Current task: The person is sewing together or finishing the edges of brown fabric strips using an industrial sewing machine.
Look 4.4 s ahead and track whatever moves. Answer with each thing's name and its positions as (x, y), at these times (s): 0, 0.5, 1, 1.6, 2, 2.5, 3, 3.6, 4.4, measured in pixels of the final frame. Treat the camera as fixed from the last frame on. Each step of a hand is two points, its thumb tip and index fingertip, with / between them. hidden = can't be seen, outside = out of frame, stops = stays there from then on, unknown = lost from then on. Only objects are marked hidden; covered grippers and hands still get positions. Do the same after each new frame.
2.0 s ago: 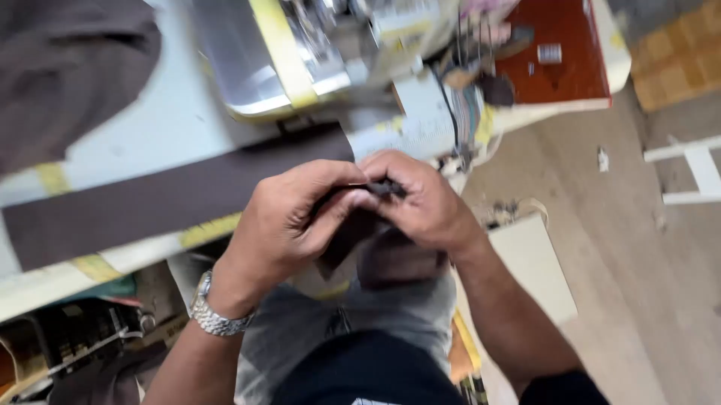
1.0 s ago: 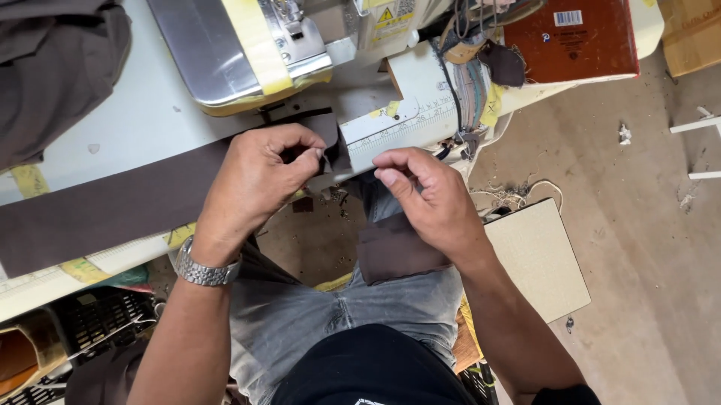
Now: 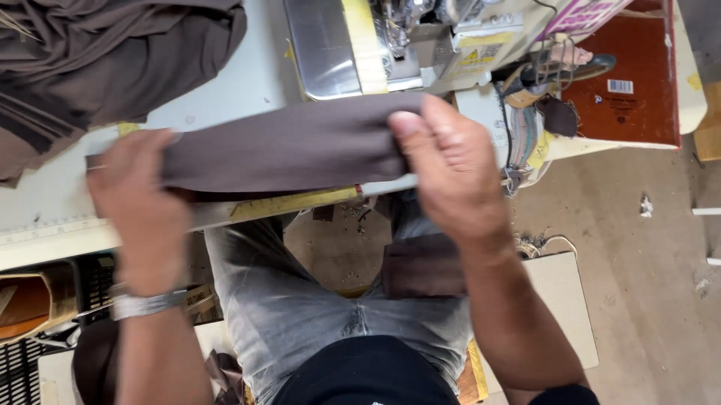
brown fabric strip: (282, 146) (304, 217) (384, 230) (397, 138) (382, 93) outside (407, 253) (427, 261) (427, 261)
brown fabric strip: hidden (247, 161) (247, 161) (247, 161) (247, 161) (247, 161) (247, 161) (251, 164) (293, 153)
left hand: (158, 202)/(171, 134) (258, 191)/(265, 192) (395, 209)/(380, 219) (402, 107)/(396, 96) (388, 46)/(377, 42) outside (421, 244)/(420, 219) (389, 152)/(387, 142) (239, 188)/(241, 125)
right hand: (398, 118)/(401, 152) (399, 181)/(401, 193) (401, 211)/(388, 204) (421, 111)/(422, 105) (415, 89)/(426, 86) (412, 80)/(420, 90) (425, 219)/(428, 218) (461, 226)/(465, 206) (359, 122)/(349, 132)

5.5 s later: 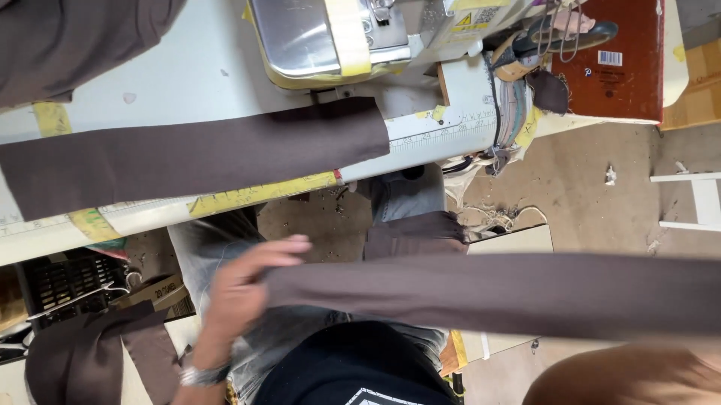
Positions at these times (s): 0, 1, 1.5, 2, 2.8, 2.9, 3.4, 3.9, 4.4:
brown fabric strip: (496, 292) (355, 238) (351, 224) (338, 216) (356, 73) (355, 67) (361, 22) outside (396, 247)
left hand: (265, 279)/(293, 262) (363, 218)/(356, 212) (325, 188)/(318, 184) (308, 192)/(300, 190) (356, 10)/(350, 10) outside (353, 27)/(347, 26) outside (390, 240)/(395, 218)

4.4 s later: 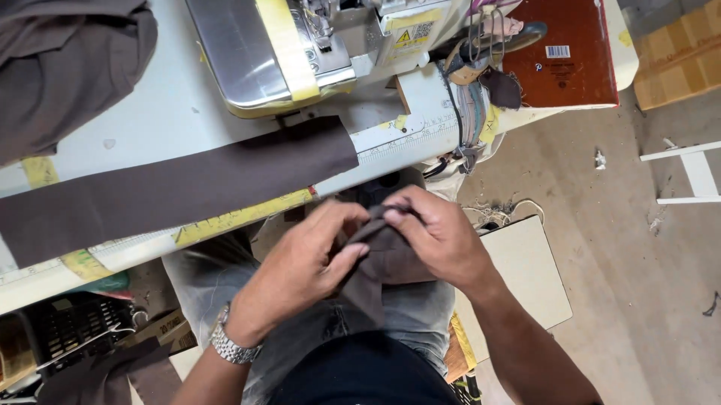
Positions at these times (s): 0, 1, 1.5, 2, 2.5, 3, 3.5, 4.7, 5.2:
brown fabric strip: (370, 256) (389, 266) stops
brown fabric strip: (180, 189) (179, 198) (161, 203) (150, 199) (199, 190) (170, 180) (314, 232) (330, 147) (299, 71)
left hand: (362, 250)/(365, 229) (337, 155)/(335, 154) (317, 160)/(325, 155) (231, 174)/(234, 165) (218, 210)/(205, 200) outside (294, 244)/(306, 243) (322, 119)/(321, 112) (294, 20)/(274, 16)
right hand: (392, 216)/(385, 214) (397, 195)/(392, 178) (344, 152)/(329, 140) (322, 145)/(339, 122) (221, 213)/(232, 199) (385, 126)/(380, 131) (349, 201)/(346, 210) (354, 127)/(358, 117) (336, 72)/(352, 78)

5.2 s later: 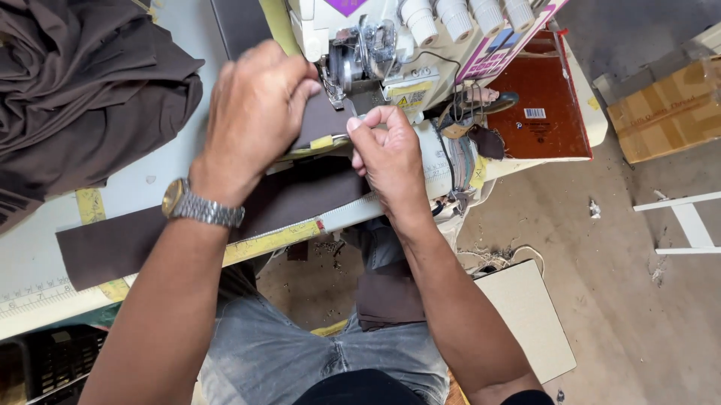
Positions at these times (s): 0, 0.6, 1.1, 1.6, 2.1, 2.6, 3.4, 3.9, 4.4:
brown fabric strip: (321, 121) (261, 61) (398, 291) (390, 290) stops
brown fabric strip: (248, 211) (248, 211) (248, 211) (241, 211) (312, 210) (318, 249) (325, 241) (336, 241) (350, 148)
left hand: (319, 84)/(304, 81) (237, 40)/(239, 46) (362, 305)/(367, 277) (362, 197)/(358, 194) (148, 267)/(167, 210) (308, 254)/(311, 246) (317, 225)/(314, 221) (308, 232)/(301, 222) (345, 124)/(329, 121)
right hand: (350, 123)/(363, 128) (381, 175)/(386, 166) (431, 277)/(429, 272) (407, 214)/(390, 216) (439, 185)/(441, 176) (353, 231)/(347, 225) (353, 266)/(336, 232) (350, 235)/(340, 221) (359, 156)/(362, 144)

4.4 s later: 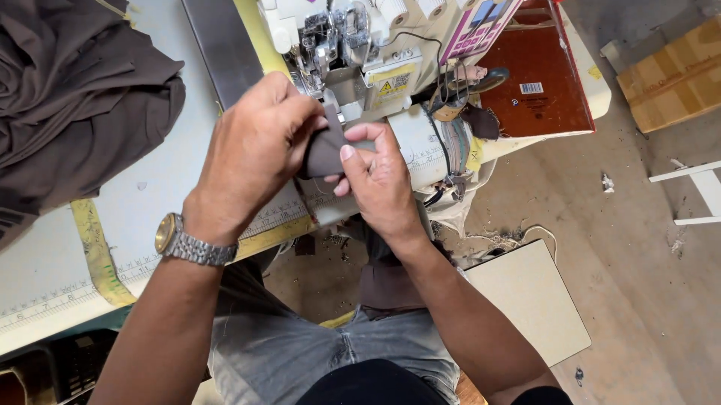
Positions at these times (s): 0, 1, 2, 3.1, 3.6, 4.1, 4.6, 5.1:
brown fabric strip: (323, 146) (275, 75) (413, 276) hidden hidden hidden hidden hidden
stack of folded brown fabric pieces: (391, 289) (391, 289) (417, 280) hidden hidden hidden (507, 110) (507, 110)
stack of brown fabric strips: hidden hidden hidden outside outside outside (42, 253) (207, 216)
left hand: (324, 120)/(307, 119) (271, 46)/(268, 48) (347, 301)/(347, 274) (321, 285)/(321, 265) outside outside outside (85, 235)/outside
right hand: (341, 152)/(344, 140) (336, 132)/(320, 112) (439, 280)/(444, 262) (546, 86)/(515, 72) (396, 257)/(383, 239) outside (231, 242)/(223, 189) (364, 156)/(381, 125)

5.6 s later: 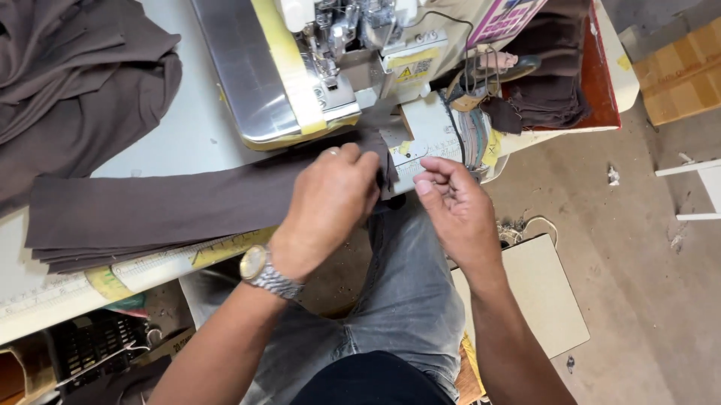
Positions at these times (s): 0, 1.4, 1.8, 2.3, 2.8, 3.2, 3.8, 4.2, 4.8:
brown fabric strip: (208, 202) (196, 236) (354, 254) (344, 262) (343, 245) (333, 228) (312, 113) (271, 42) (386, 270)
left hand: (372, 184)/(367, 176) (7, 250)/(4, 348) (344, 241)/(351, 247) (342, 240)/(337, 252) (318, 225)/(314, 224) (306, 206)/(300, 194) (302, 69)/(289, 64) outside (388, 268)/(393, 242)
right hand: (423, 181)/(424, 157) (391, 181)/(396, 195) (366, 229)/(367, 237) (354, 244)/(345, 243) (364, 275)/(346, 221) (362, 214)/(358, 210) (345, 123)/(333, 111) (341, 124)/(329, 94) (395, 243)/(389, 245)

